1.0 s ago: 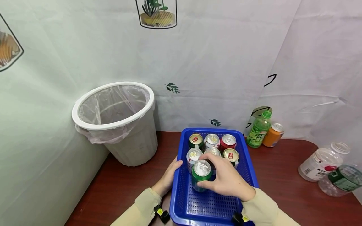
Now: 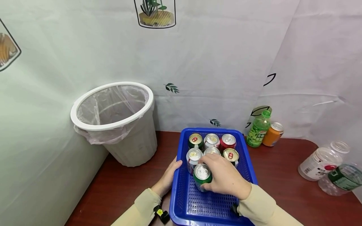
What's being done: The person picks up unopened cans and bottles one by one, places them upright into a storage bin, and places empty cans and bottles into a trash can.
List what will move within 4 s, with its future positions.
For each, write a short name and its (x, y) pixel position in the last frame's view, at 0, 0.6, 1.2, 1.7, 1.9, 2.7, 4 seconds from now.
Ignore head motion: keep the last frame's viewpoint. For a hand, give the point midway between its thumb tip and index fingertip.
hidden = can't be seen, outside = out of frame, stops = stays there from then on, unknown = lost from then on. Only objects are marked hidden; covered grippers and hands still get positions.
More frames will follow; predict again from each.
right hand: (198, 178) (200, 176) (201, 177) (201, 175) (201, 176) (201, 176) (255, 139)

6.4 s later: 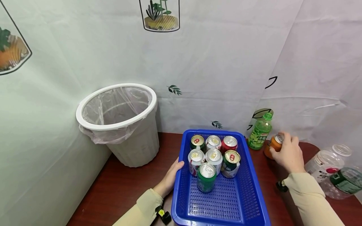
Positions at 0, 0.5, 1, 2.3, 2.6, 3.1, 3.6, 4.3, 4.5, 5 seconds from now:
orange soda can: (274, 146) (274, 154) (272, 161) (267, 161) (246, 164) (229, 170) (226, 175) (223, 178) stops
right hand: (277, 142) (277, 150) (273, 158) (265, 157) (244, 161) (226, 167) (223, 175) (220, 179) stops

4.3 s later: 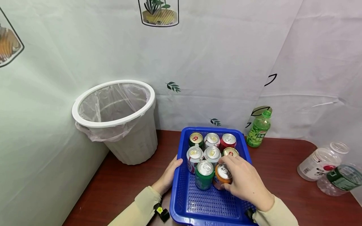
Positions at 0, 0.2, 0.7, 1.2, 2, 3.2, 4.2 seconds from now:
right hand: (219, 177) (219, 176) (219, 176) (219, 176) (220, 176) (232, 165) (249, 166)

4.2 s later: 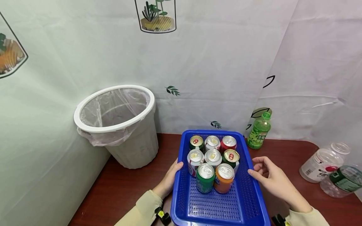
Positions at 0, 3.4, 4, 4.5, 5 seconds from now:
left hand: (181, 159) (168, 145) (148, 139) (115, 134) (67, 122)

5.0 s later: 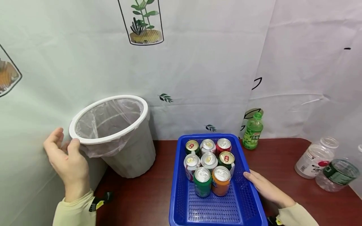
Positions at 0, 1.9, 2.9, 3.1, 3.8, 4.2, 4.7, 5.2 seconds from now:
white trash can with plastic liner: (115, 136) (130, 143) (138, 145) stops
left hand: (62, 135) (86, 140) (96, 140) stops

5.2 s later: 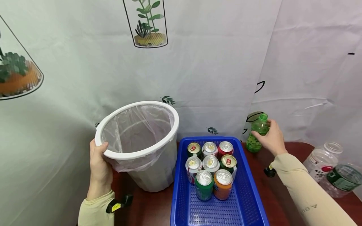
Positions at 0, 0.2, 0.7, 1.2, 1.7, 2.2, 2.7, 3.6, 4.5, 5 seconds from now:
green plastic tea bottle: (257, 134) (258, 129) (252, 112) (223, 94) (184, 94) (161, 122) (135, 148) stops
right hand: (260, 125) (262, 121) (256, 103) (228, 82) (191, 82) (163, 113) (164, 120) (196, 125) (256, 139) (298, 146)

